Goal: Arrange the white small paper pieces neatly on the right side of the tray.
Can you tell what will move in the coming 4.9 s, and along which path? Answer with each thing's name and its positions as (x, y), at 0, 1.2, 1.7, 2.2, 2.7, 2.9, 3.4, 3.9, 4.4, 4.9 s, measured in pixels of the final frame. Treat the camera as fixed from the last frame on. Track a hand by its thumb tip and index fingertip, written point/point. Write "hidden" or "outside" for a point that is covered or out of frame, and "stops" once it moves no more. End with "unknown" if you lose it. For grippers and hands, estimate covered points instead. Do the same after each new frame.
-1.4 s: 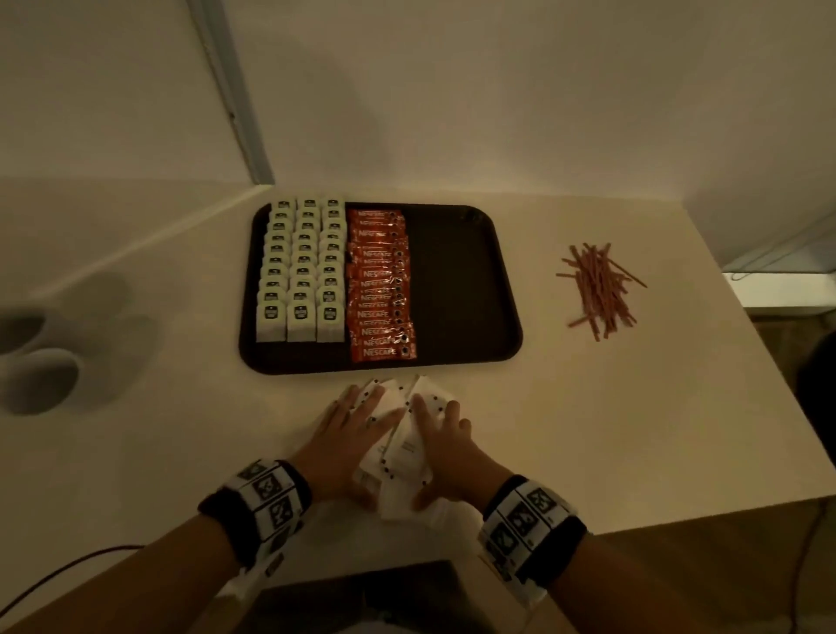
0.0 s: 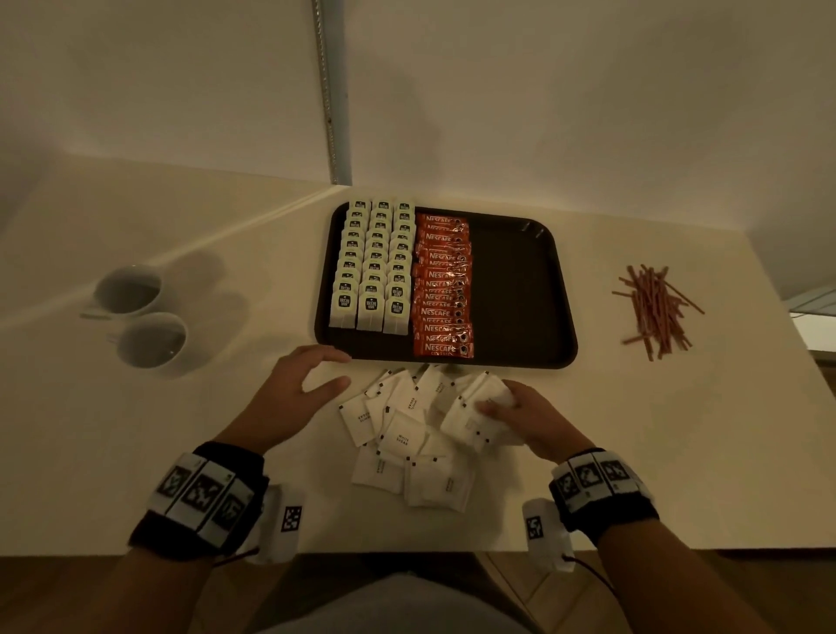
handful of white sugar packets: (475, 410) (439, 248) (409, 210) (408, 210) (405, 229) (382, 237) (374, 224) (383, 215) (382, 189) (377, 210)
white sugar packet: hidden hidden (453, 173) (463, 180) (479, 208) (484, 228) (485, 214) (481, 215) (485, 135) (485, 135)
white sugar packet: hidden hidden hidden hidden hidden hidden hidden hidden (424, 165) (497, 194)
left hand: (347, 378)/(352, 358) (452, 217)/(466, 215) (435, 198)/(434, 177) (436, 209)/(432, 188) (421, 217)/(413, 205) (391, 233)/(396, 211) (385, 217)/(387, 199) (393, 220)/(387, 190) (412, 192)/(404, 174) (386, 201)/(381, 189)
right hand: (474, 405)/(474, 392) (426, 285)/(433, 190) (465, 196)/(458, 187) (477, 196)/(480, 164) (487, 206)/(480, 197) (494, 233)/(485, 221) (494, 223)/(499, 221) (490, 228)/(498, 227) (426, 187)/(427, 179) (507, 204)/(506, 197)

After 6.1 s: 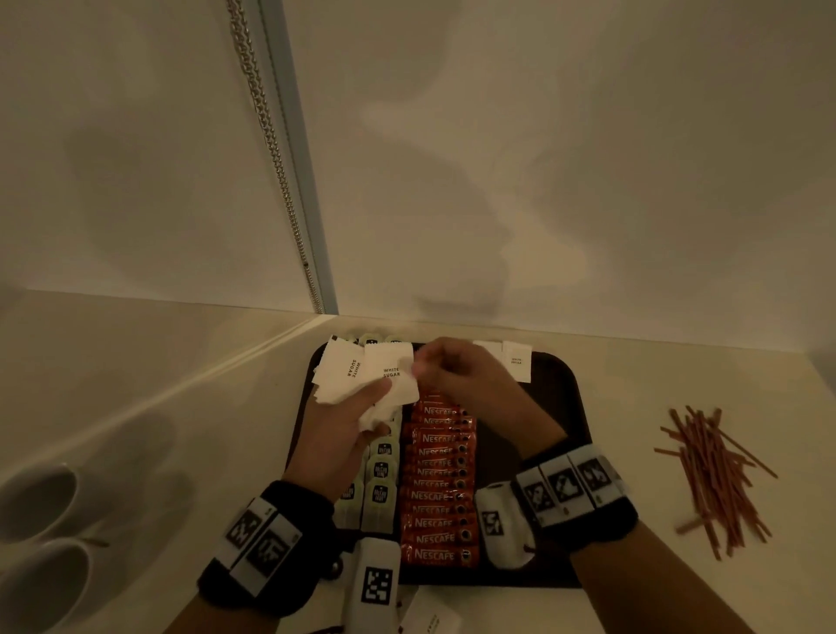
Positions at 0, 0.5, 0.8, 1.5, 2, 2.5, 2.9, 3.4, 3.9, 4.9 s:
handful of white sugar packets: (355, 376) (338, 390) (344, 392) (347, 390) (350, 380) (356, 378) (340, 394) (354, 397) (364, 378) (354, 374)
white sugar packet: (392, 371) (492, 346) (500, 369) (488, 365) (490, 361) (490, 361) (490, 361) (490, 361) (490, 361) hidden
white sugar packet: hidden hidden hidden hidden (390, 400) (413, 414) (531, 366) (525, 367) stops
left hand: (385, 379)/(379, 357) (345, 382)/(353, 358) (350, 387)/(360, 363) (363, 384)/(354, 363) (381, 373)/(368, 355) (391, 376)/(371, 353) (369, 381)/(352, 365) (346, 389)/(365, 364) (375, 380)/(368, 348) (391, 375)/(372, 347)
right hand: (414, 363)/(413, 367) (505, 355)/(505, 349) (514, 372)/(520, 369) (500, 361)/(513, 361) (418, 348)/(408, 349) (435, 371)/(433, 366) (542, 368)/(547, 361) (537, 373)/(541, 369) (499, 342)/(502, 342) (420, 368)/(423, 361)

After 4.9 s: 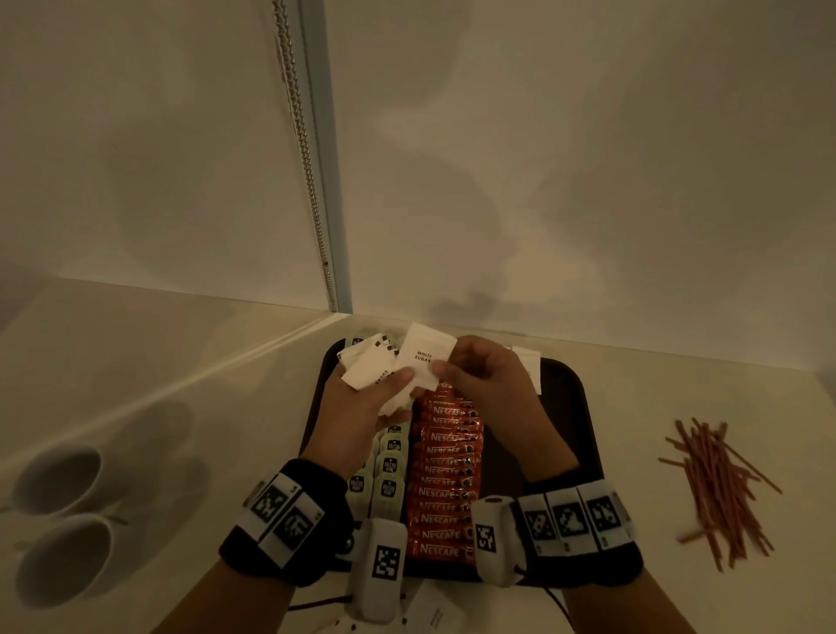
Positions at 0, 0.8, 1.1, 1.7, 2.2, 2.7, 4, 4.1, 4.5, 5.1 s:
handful of white sugar packets: (371, 367) (374, 393) (372, 391) (378, 374) (374, 368) (388, 381) (385, 369) (372, 364) (378, 370) (375, 380)
white sugar packet: (425, 356) (504, 380) (499, 378) (501, 368) (501, 368) (501, 368) (501, 368) (501, 368) hidden hidden
white sugar packet: hidden hidden hidden (414, 373) (431, 359) (479, 353) (536, 381) stops
white sugar packet: hidden hidden hidden hidden hidden hidden hidden (408, 366) (428, 376) (489, 341)
left hand: (406, 370)/(389, 343) (374, 390)/(385, 370) (368, 390)/(382, 367) (403, 380)/(392, 345) (414, 381)/(405, 347) (416, 383)/(410, 362) (388, 364)/(390, 337) (394, 364)/(387, 338) (414, 384)/(403, 351) (375, 370)/(383, 352)
right hand: (435, 365)/(438, 358) (518, 383)/(522, 377) (514, 378)/(520, 379) (418, 383)/(419, 372) (431, 356)/(437, 318) (485, 364)/(479, 358) (437, 372)/(431, 375) (416, 383)/(420, 375) (437, 351)/(438, 332) (506, 348)/(499, 333)

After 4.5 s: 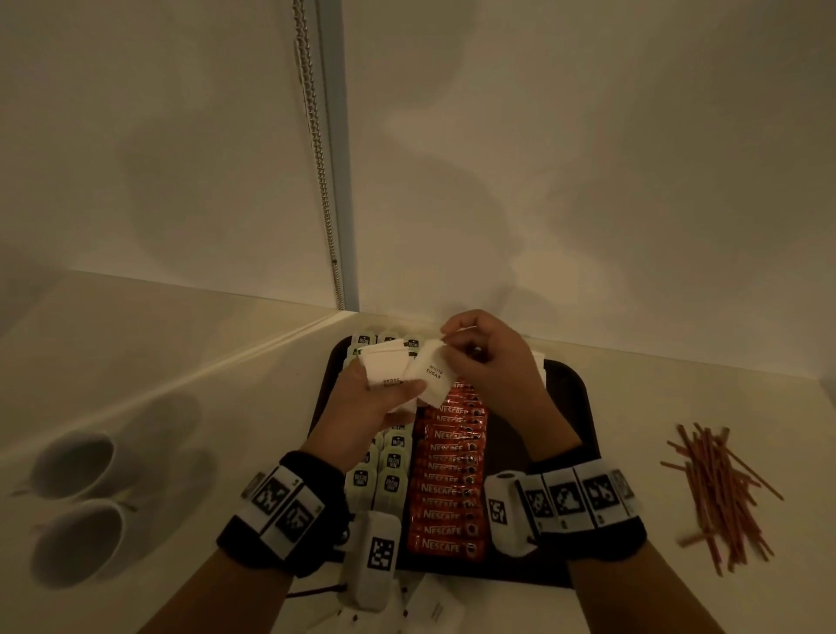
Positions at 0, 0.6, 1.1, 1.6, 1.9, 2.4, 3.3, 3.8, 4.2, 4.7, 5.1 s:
handful of white sugar packets: (385, 366) (382, 377) (377, 381) (379, 375) (386, 360) (389, 366) (385, 383) (388, 388) (393, 385) (378, 370) (392, 386)
white sugar packet: (434, 373) (494, 340) (506, 395) (501, 391) (503, 390) (503, 390) (503, 390) (503, 390) (503, 390) hidden hidden
white sugar packet: hidden hidden hidden hidden (413, 361) (437, 372) (526, 372) (535, 396) (531, 394) (538, 400) (538, 400)
white sugar packet: hidden hidden hidden hidden hidden hidden hidden hidden hidden (412, 370) (420, 397)
left hand: (420, 380)/(410, 348) (382, 366)/(390, 349) (368, 367)/(390, 355) (380, 375)/(394, 351) (408, 367)/(404, 339) (421, 382)/(414, 350) (375, 371)/(395, 358) (377, 372)/(400, 362) (384, 377)/(405, 360) (397, 371)/(397, 349) (425, 392)/(421, 370)
right hand: (443, 348)/(444, 330) (510, 348)/(504, 333) (520, 400)/(525, 395) (511, 387)/(520, 384) (421, 375)/(426, 377) (433, 355)/(421, 324) (539, 377)/(542, 361) (546, 400)/(547, 396) (544, 390)/(552, 391) (434, 373)/(435, 374) (406, 360)/(410, 328)

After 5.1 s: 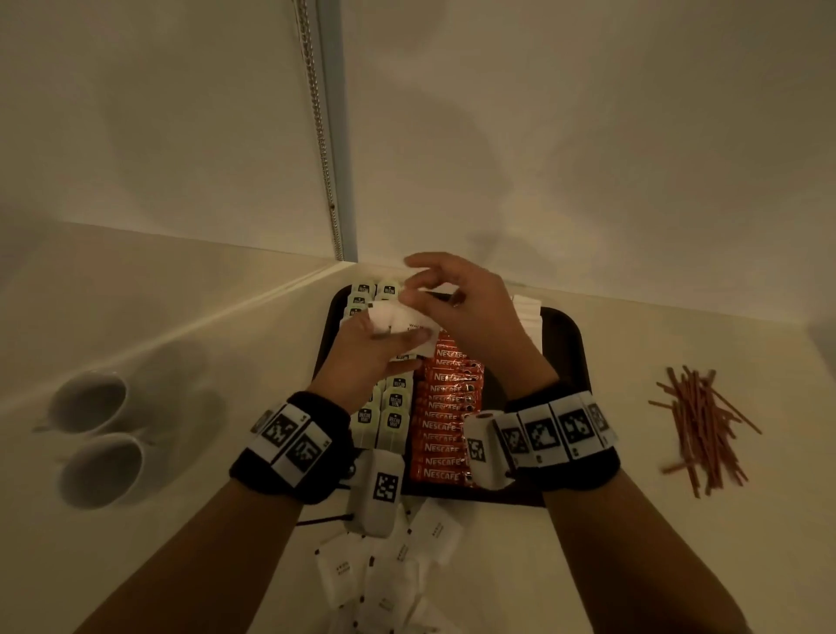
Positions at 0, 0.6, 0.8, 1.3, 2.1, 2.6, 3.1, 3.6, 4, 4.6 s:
handful of white sugar packets: (392, 322) (383, 327) (375, 326) (384, 327) hidden hidden hidden hidden hidden hidden
white sugar packet: (419, 329) (478, 305) (517, 323) (500, 347) stops
white sugar packet: hidden hidden hidden hidden (424, 324) (457, 314) (542, 348) (528, 348) stops
left hand: (424, 326)/(420, 307) (385, 320)/(395, 307) (377, 320)/(387, 306) (371, 317)/(379, 312) (414, 303)/(421, 294) (442, 313)/(434, 286) (293, 464)/(307, 458) (216, 501)/(232, 492) (258, 504)/(271, 499) (158, 632)/(179, 621)
right hand: (406, 292)/(409, 262) (494, 314)/(495, 311) (530, 332)/(534, 325) (515, 353)/(518, 349) (439, 334)/(442, 328) (469, 324)/(467, 317) (552, 352)/(556, 349) (538, 348)/(552, 349) (420, 495)/(414, 456) (383, 580)/(361, 515)

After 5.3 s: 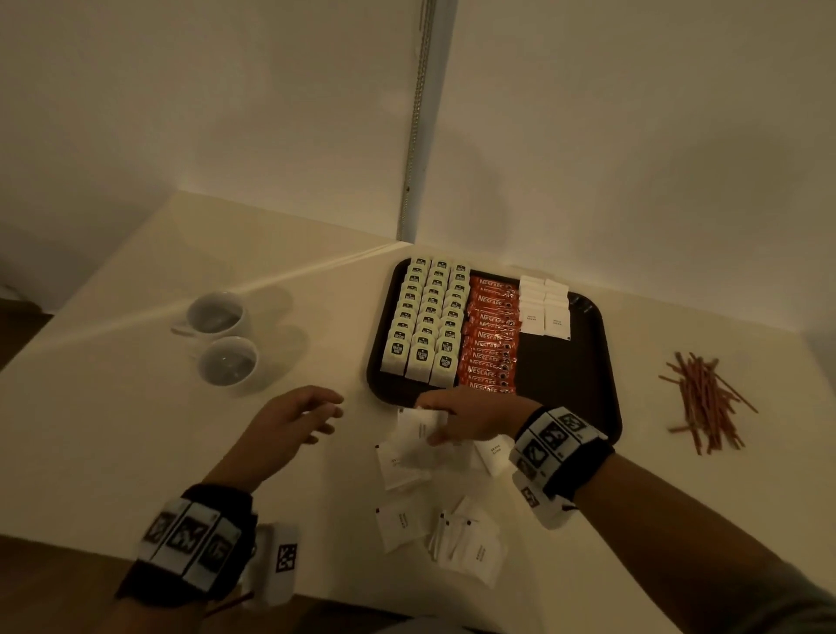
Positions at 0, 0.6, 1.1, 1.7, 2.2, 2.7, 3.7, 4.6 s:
handful of white sugar packets: (418, 431) (444, 297) (476, 324) (481, 282) (480, 282) (486, 284) (449, 283) (455, 267)
white sugar packet: hidden hidden hidden (502, 277) (550, 283) (523, 271) (533, 327) hidden
white sugar packet: hidden hidden hidden hidden hidden hidden (460, 281) (499, 268)
left hand: (333, 405)/(342, 403) (460, 283)/(472, 275) (498, 310)/(515, 306) (499, 286)/(499, 263) (496, 275)/(499, 258) (519, 293)/(507, 267) (457, 287)/(462, 262) (480, 270)/(472, 249)
right hand: (427, 440)/(415, 422) (452, 297)/(456, 258) (468, 353)/(464, 271) (523, 274)/(521, 267) (555, 277)/(556, 248) (538, 279)/(543, 274) (546, 330)/(549, 331) (501, 284)/(505, 272)

